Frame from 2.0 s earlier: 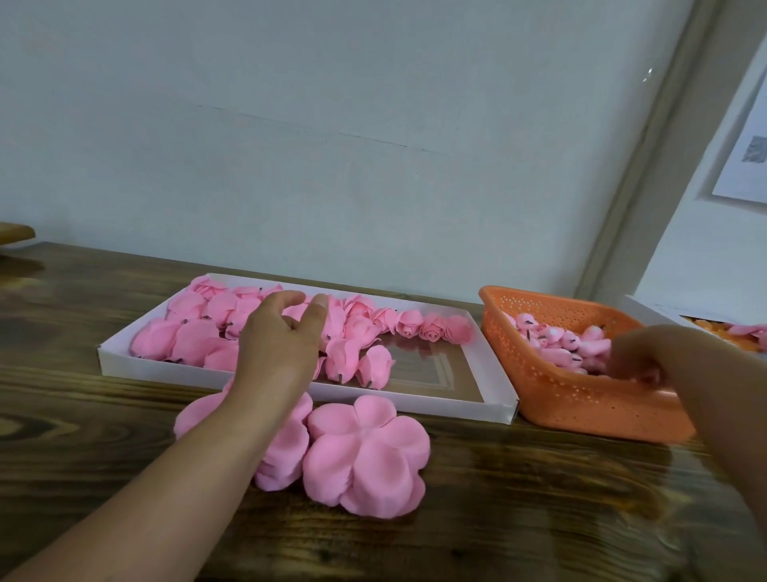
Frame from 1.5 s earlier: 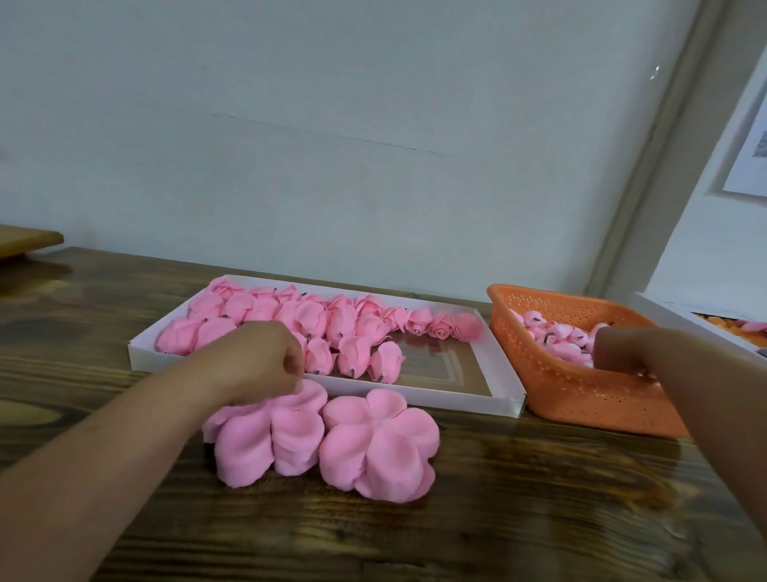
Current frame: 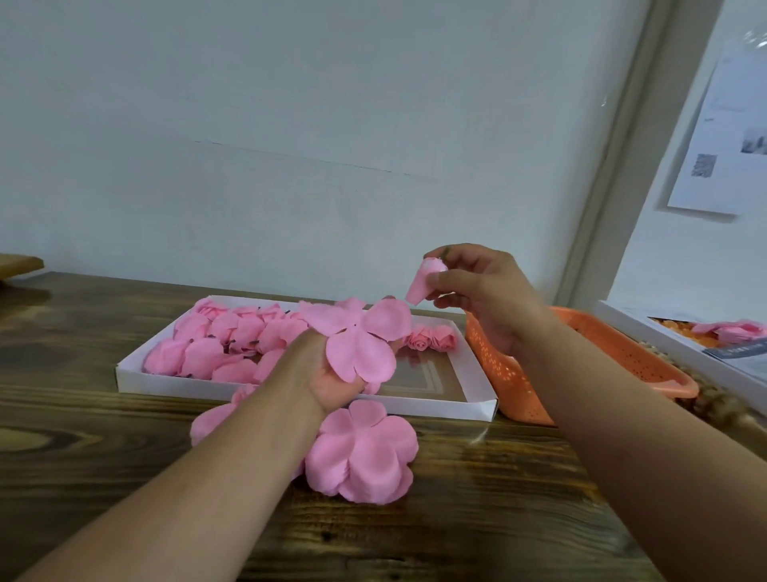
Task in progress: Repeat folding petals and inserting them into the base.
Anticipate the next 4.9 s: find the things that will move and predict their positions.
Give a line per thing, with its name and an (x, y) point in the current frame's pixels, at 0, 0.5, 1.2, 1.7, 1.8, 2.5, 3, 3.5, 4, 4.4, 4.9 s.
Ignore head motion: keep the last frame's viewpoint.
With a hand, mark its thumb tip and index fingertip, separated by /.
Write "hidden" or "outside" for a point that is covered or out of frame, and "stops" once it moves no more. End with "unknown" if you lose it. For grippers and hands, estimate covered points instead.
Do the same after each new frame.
pink five-petal sheet: (357, 332) (357, 340) (363, 346) (370, 324) (360, 316) (366, 332) (370, 330) (375, 334) (382, 358) (394, 363) (384, 351)
pink bud base with stem: (425, 278) (402, 300) (396, 323) (401, 316) (399, 330) (410, 324) (409, 327) (395, 332) (388, 351) (404, 340) (389, 337)
left hand: (349, 326)/(357, 327) (343, 336)/(354, 338) (347, 293)/(358, 313) (333, 287)/(382, 312) (345, 306)/(367, 313) (356, 320)/(375, 327) (361, 322)/(378, 324) (364, 329)/(388, 331) (361, 337)/(389, 342) (379, 336)/(400, 347) (386, 362)/(403, 359)
right hand: (425, 286)/(423, 270) (395, 310)/(385, 294) (385, 324)/(377, 317) (393, 307)/(384, 308) (389, 322)/(381, 321) (391, 323)/(399, 320) (389, 325)/(395, 327) (393, 335)/(395, 330) (390, 348)/(384, 341) (395, 356)/(411, 345) (391, 347)/(400, 336)

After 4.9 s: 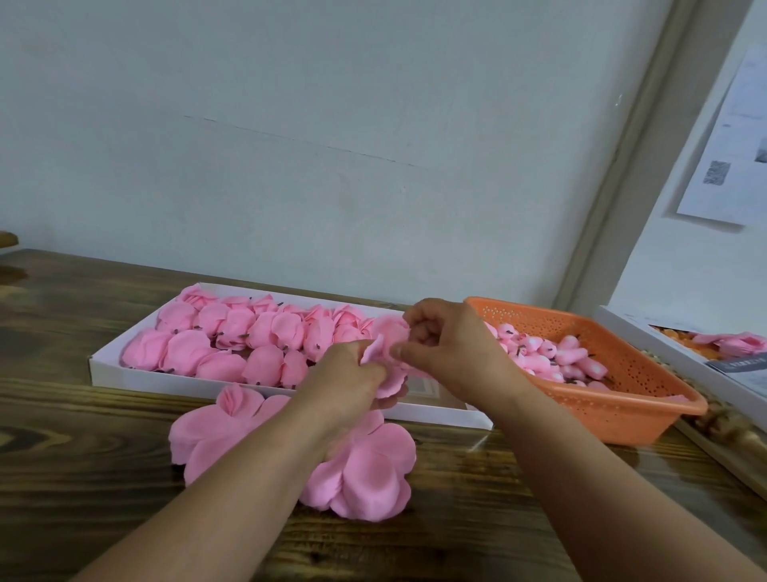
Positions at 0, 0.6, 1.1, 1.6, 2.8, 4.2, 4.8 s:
pink five-petal sheet: (386, 355) (396, 372) (396, 377) (394, 384) (398, 380) (389, 393) (391, 401)
pink bud base with stem: (391, 340) (400, 340) (401, 345) (403, 355) (406, 370) (397, 379) (404, 386)
left hand: (387, 366)/(406, 363) (400, 355)/(396, 336) (399, 364)/(401, 347) (396, 365)/(393, 346) (392, 352)/(413, 372) (403, 385)/(412, 367) (406, 390)/(404, 386)
right hand: (393, 350)/(404, 340) (391, 350)/(397, 337) (401, 361)/(401, 337) (395, 364)/(391, 344) (401, 375)/(394, 354) (416, 379)/(417, 366) (411, 388)/(398, 372)

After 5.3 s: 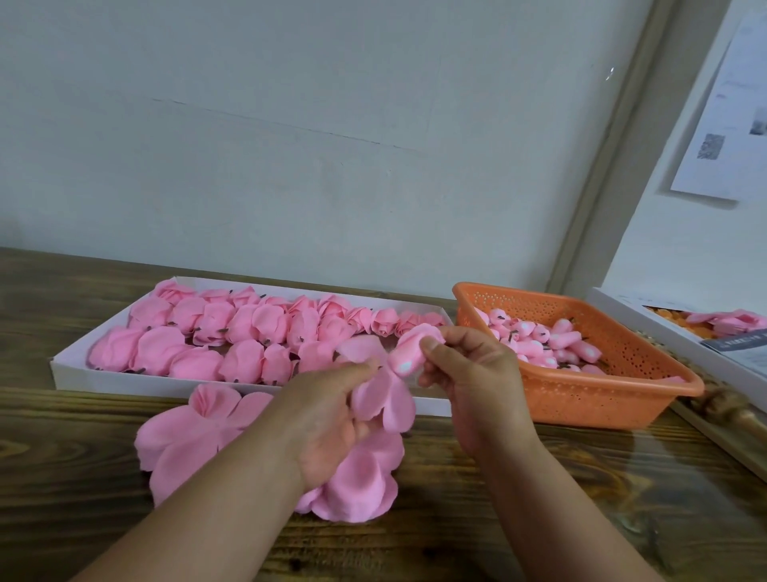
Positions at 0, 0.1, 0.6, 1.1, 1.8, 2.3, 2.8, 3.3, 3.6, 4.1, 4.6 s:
pink five-petal sheet: (386, 382) (385, 380) (370, 371) (380, 383) (381, 404) (384, 411) (381, 409) (402, 405) (419, 399) (411, 407) (415, 411)
pink bud base with stem: (412, 352) (403, 358) (386, 373) (386, 380) (394, 383) (395, 393) (394, 387) (408, 373) (408, 375) (425, 368) (429, 371)
left hand: (381, 367)/(389, 367) (372, 364)/(378, 367) (354, 359)/(361, 382) (370, 368)/(386, 391) (383, 377)/(399, 373) (402, 394)/(401, 388) (397, 386)/(398, 378) (402, 414)/(419, 390) (402, 398)/(413, 388) (400, 406)/(431, 371) (415, 411)/(446, 393)
right hand: (420, 343)/(418, 345) (410, 348)/(408, 347) (390, 361)/(384, 354) (389, 374)/(386, 371) (398, 366)/(401, 365) (395, 374)/(396, 372) (394, 366)/(398, 381) (417, 354)/(423, 370) (409, 359)/(419, 374) (432, 350)/(441, 366) (434, 359)/(437, 366)

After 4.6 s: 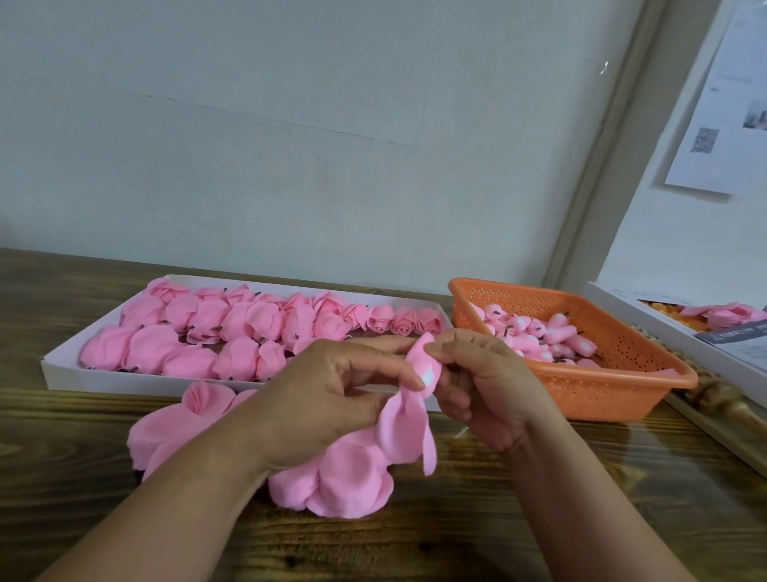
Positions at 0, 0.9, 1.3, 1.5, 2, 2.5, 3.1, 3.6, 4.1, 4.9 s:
pink five-petal sheet: (410, 406) (395, 379) (377, 399) (381, 393) (374, 400) (365, 408) (368, 406) (371, 415) (373, 413) (389, 373)
pink bud base with stem: (423, 366) (399, 380) (386, 380) (387, 382) (385, 385) (373, 396) (372, 398) (379, 398) (374, 379) (379, 383)
left hand: (409, 405)/(440, 387) (392, 378)/(403, 369) (390, 356)/(368, 353) (376, 357)/(380, 388) (390, 359)/(420, 346) (380, 360)/(387, 371) (383, 360)/(377, 389) (395, 387)/(407, 390) (378, 369)/(391, 368) (388, 372)/(401, 371)
right hand: (429, 354)/(432, 361) (407, 356)/(418, 371) (393, 360)/(402, 376) (392, 365)/(403, 382) (395, 369)/(394, 382) (387, 378)/(389, 393) (382, 379)/(383, 397) (385, 373)/(390, 389) (406, 364)/(399, 333) (374, 380)/(379, 374)

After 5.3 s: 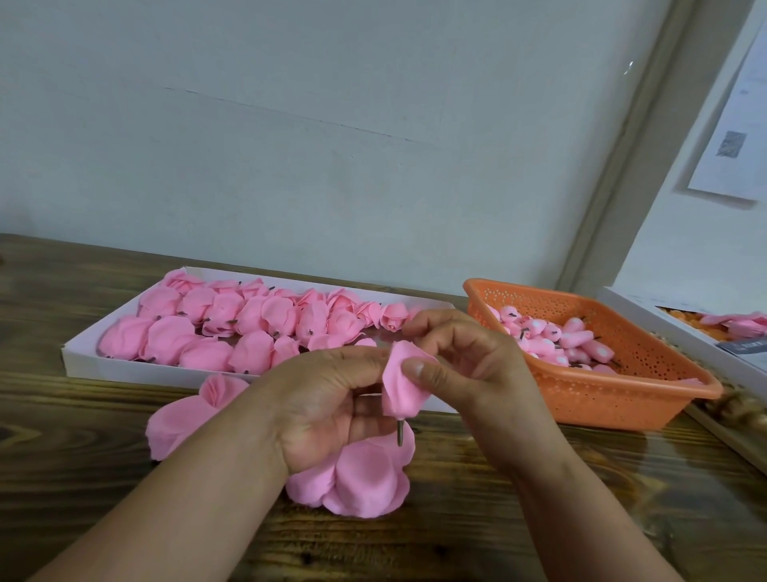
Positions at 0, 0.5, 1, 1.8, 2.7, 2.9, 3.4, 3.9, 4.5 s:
pink five-petal sheet: (405, 379) (410, 375) (419, 379) (427, 389) (404, 358) (391, 347) (401, 347) (403, 347) (407, 350)
pink bud base with stem: (403, 386) (408, 382) (415, 387) (422, 396) (401, 365) (389, 355) (397, 355) (400, 355) (403, 358)
left hand: (415, 375)/(423, 372) (412, 375)/(427, 366) (412, 373)/(438, 369) (418, 378)/(423, 371) (400, 357)/(399, 351) (390, 342)/(392, 334) (403, 344)/(398, 334) (404, 350)/(404, 335) (411, 347)/(405, 336)
right hand: (405, 367)/(417, 370) (411, 361)/(422, 365) (431, 340)/(434, 346) (427, 366)/(425, 361) (426, 348)/(429, 329) (405, 365)/(407, 363) (411, 355)/(412, 358) (409, 354)/(419, 348) (422, 345)/(417, 339)

